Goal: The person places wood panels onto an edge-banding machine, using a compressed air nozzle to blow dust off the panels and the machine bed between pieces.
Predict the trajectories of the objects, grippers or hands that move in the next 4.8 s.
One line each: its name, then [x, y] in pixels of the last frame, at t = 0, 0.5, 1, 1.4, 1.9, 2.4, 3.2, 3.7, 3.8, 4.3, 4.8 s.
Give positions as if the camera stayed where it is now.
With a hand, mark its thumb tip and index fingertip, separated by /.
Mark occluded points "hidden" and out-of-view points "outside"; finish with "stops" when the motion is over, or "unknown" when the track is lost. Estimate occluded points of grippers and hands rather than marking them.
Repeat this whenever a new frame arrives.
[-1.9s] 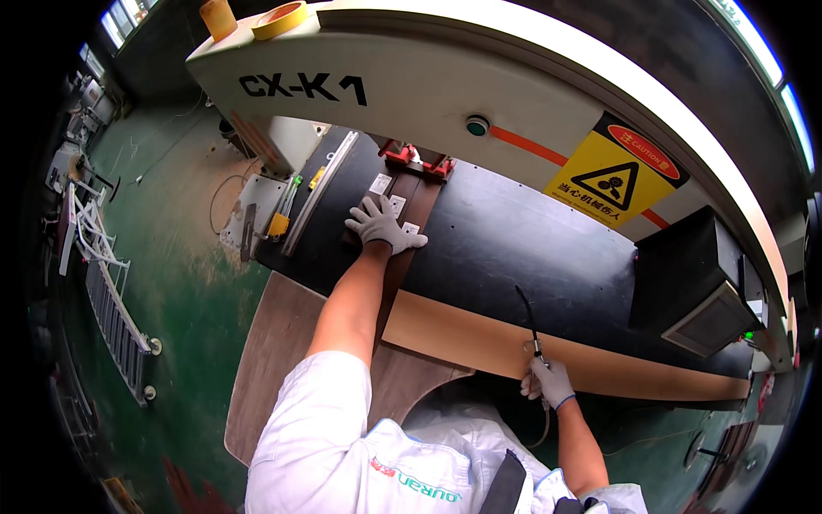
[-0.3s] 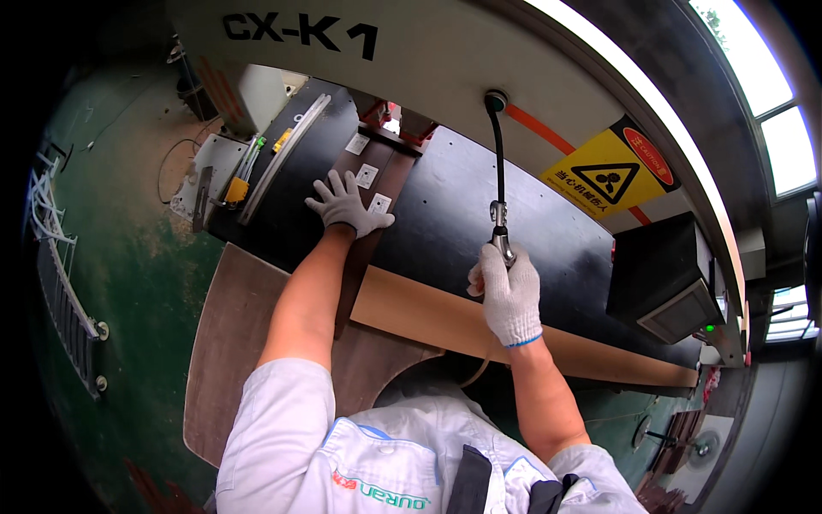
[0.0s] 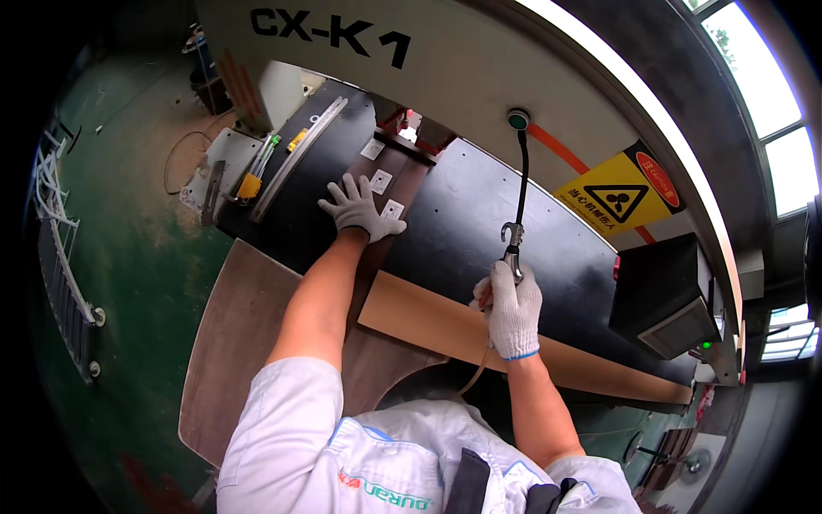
compressed air gun with black nozzle: [514, 247] [504, 251] [503, 263] [485, 310] [469, 310] stops
right hand: [496, 262]/[491, 277] [493, 268]/[491, 278] [492, 281]/[489, 293] [484, 326]/[483, 341] [468, 319]/[468, 342] stops

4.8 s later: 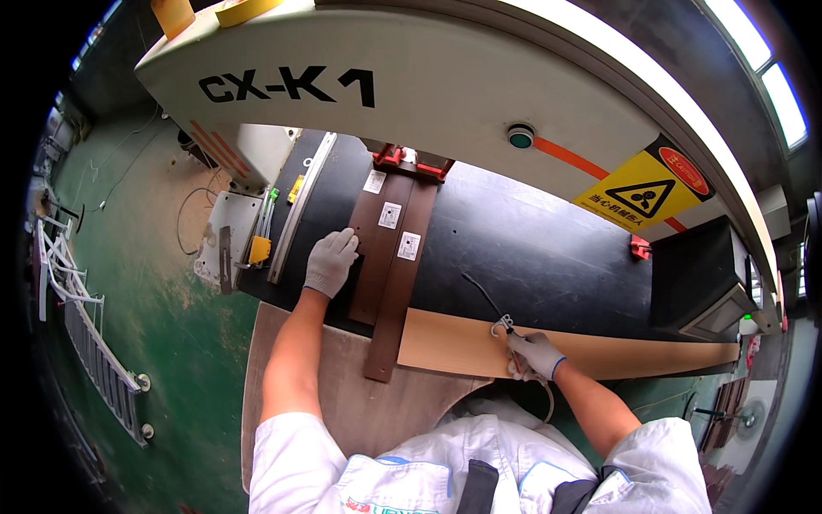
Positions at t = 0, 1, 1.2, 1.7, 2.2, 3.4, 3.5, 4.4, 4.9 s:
compressed air gun with black nozzle: [507, 328] [505, 325] [508, 325] [505, 325] [414, 340] [364, 214] [361, 205] [390, 203] [522, 269]
long dark brown panel: [403, 271] [403, 271] [402, 271] [375, 272] [344, 428] [310, 402] [316, 401] [313, 317] [342, 264]
medium dark brown panel: [383, 244] [383, 244] [385, 240] [356, 252] [328, 413] [342, 424] [344, 413] [337, 330] [378, 248]
short dark brown panel: [367, 206] [367, 206] [369, 202] [340, 222] [306, 386] [368, 428] [370, 419] [362, 340] [407, 225]
small dark brown wood block: [407, 175] [407, 175] [407, 175] [407, 175] [407, 175] [371, 197] [371, 190] [396, 213] [510, 267]
left hand: [354, 254]/[355, 238] [351, 254]/[353, 240] [400, 253]/[367, 217] [386, 279]/[342, 222] [351, 459]/[300, 417] [397, 455]/[333, 436] [395, 451]/[333, 426] [365, 382]/[323, 333] [411, 258]/[376, 210]
right hand: [508, 335]/[513, 358] [509, 334]/[512, 357] [509, 334]/[512, 356] [507, 339]/[511, 361] [425, 355]/[437, 343] [386, 222]/[386, 216] [380, 218]/[383, 208] [410, 238]/[422, 207] [528, 301]/[538, 268]

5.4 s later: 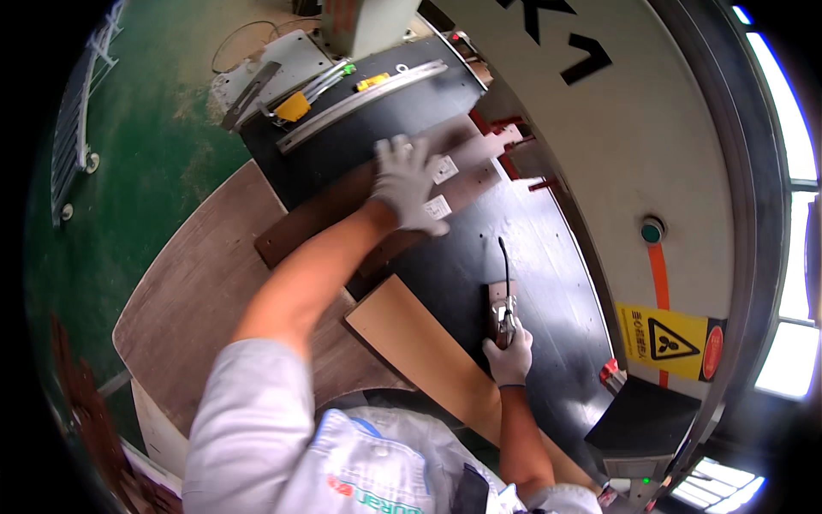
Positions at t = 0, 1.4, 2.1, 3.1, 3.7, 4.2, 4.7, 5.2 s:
compressed air gun with black nozzle: [507, 315] [482, 169] [479, 227] [472, 187] [477, 188] [477, 185] [412, 269] [373, 247]
long dark brown panel: [360, 190] [358, 196] [357, 199] [368, 183] [369, 183] [370, 182] [356, 169] [362, 167]
medium dark brown panel: [417, 184] [411, 198] [416, 199] [405, 199] [393, 208] stops
short dark brown panel: [462, 191] [444, 208] [440, 210] stops
small dark brown wood block: [501, 306] [491, 180] [479, 197] [452, 161] stops
left hand: [439, 227]/[433, 157] [410, 237]/[430, 199] [408, 232]/[413, 173] [392, 233]/[407, 172] [292, 254]/[315, 220] [297, 251]/[315, 217] [285, 243]/[286, 207] [291, 243]/[290, 206]
right hand: [489, 342]/[517, 320] [477, 199]/[489, 178] [475, 257]/[501, 222] [470, 219]/[487, 189] [464, 207]/[485, 187] [464, 203]/[483, 191] [397, 285]/[391, 291] [352, 244]/[346, 261]

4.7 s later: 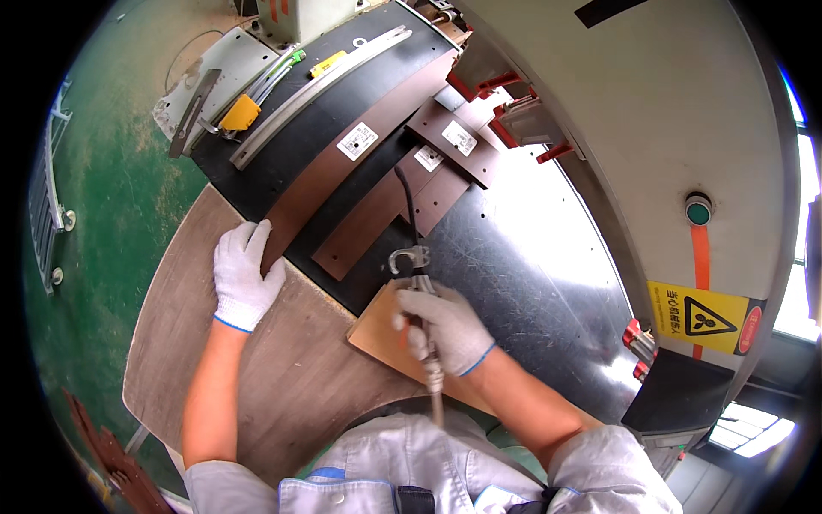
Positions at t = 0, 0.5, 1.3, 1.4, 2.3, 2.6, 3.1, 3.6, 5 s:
compressed air gun with black nozzle: [419, 272] [370, 253] [472, 165] [473, 161] [500, 191] [507, 253] [497, 254] [492, 266] [552, 325]
long dark brown panel: [337, 163] [342, 160] [362, 172] [362, 173] [377, 176] [357, 182] [357, 158] [364, 167] [363, 168]
medium dark brown panel: [379, 206] [379, 206] [379, 206] [379, 206] [379, 206] [397, 180] [392, 169] [388, 173] [400, 177]
small dark brown wood block: [453, 141] [453, 141] [454, 135] [450, 136] [472, 125] stops
left hand: [271, 262]/[264, 222] [278, 260]/[268, 220] [298, 267]/[294, 227] [297, 267]/[293, 228] [322, 261]/[312, 219] [434, 232]/[430, 150] [456, 189]/[473, 128] [389, 238]/[413, 180] [386, 213]/[406, 170]
right hand: [404, 294]/[399, 301] [346, 255]/[342, 274] [466, 189]/[484, 172] [465, 183]/[483, 165] [495, 207]/[509, 208] [495, 266]/[498, 275] [485, 264]/[484, 274] [482, 281]/[481, 287] [530, 355]/[527, 333]

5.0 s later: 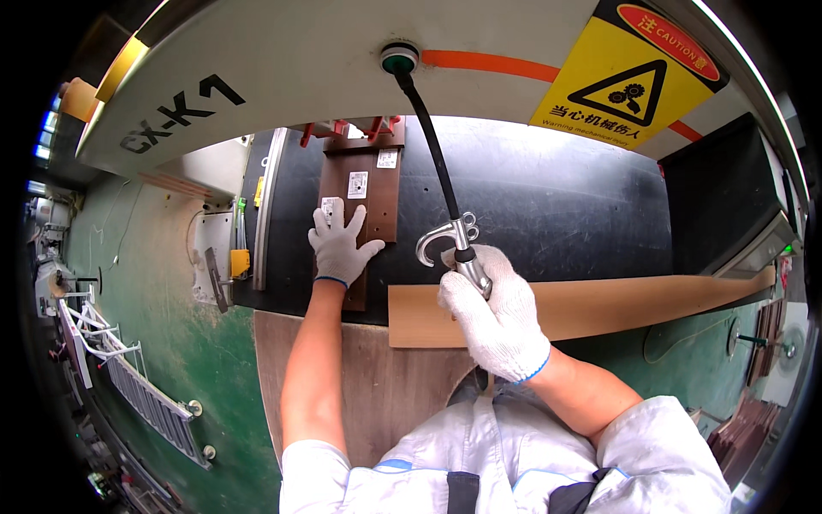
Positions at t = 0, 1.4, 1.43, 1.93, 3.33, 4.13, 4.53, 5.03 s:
compressed air gun with black nozzle: [462, 244] [574, 358] [569, 360] [577, 280] [577, 283] stops
long dark brown panel: [331, 231] [330, 236] [328, 238] [325, 247] [327, 240] [329, 244] [327, 240] [335, 259]
left hand: [372, 245]/[358, 208] [369, 296]/[321, 279] [367, 304]/[319, 290] [372, 363]/[334, 365] [396, 230]/[334, 198] [397, 230]/[336, 198] [395, 229]/[338, 196] [398, 226]/[342, 194]
right hand: [445, 284]/[453, 264] [580, 377]/[590, 361] [577, 372]/[587, 355] [574, 300]/[584, 309] [575, 304]/[584, 318] [574, 299]/[588, 310] stops

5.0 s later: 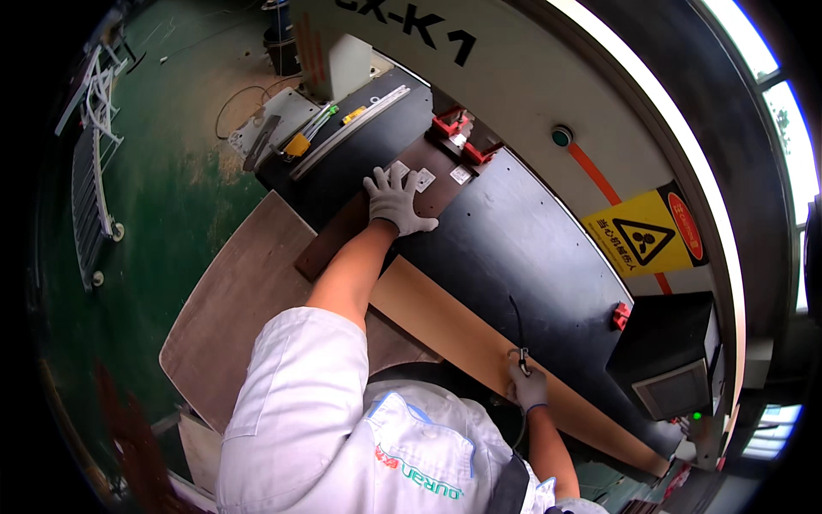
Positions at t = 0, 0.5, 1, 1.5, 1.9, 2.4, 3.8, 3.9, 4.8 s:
compressed air gun with black nozzle: [523, 360] [524, 357] [523, 357] [525, 361] [501, 377] [521, 315] [504, 336] [504, 335] [420, 298]
long dark brown panel: [363, 208] [377, 195] stops
medium dark brown panel: [403, 200] [409, 195] stops
left hand: [430, 223]/[412, 170] [390, 255]/[383, 212] [396, 251]/[390, 211] [464, 212]/[452, 164] [464, 195]/[460, 148] [431, 232]/[425, 174] [402, 219]/[402, 189] [402, 219]/[404, 191] [395, 242]/[411, 221]
right hand: [512, 366]/[513, 381] [513, 362]/[515, 378] [512, 360]/[514, 380] [513, 373]/[510, 383] [490, 387]/[487, 394] [505, 329]/[513, 327] [492, 347]/[483, 358] [494, 345]/[484, 355] [425, 322]/[430, 323]

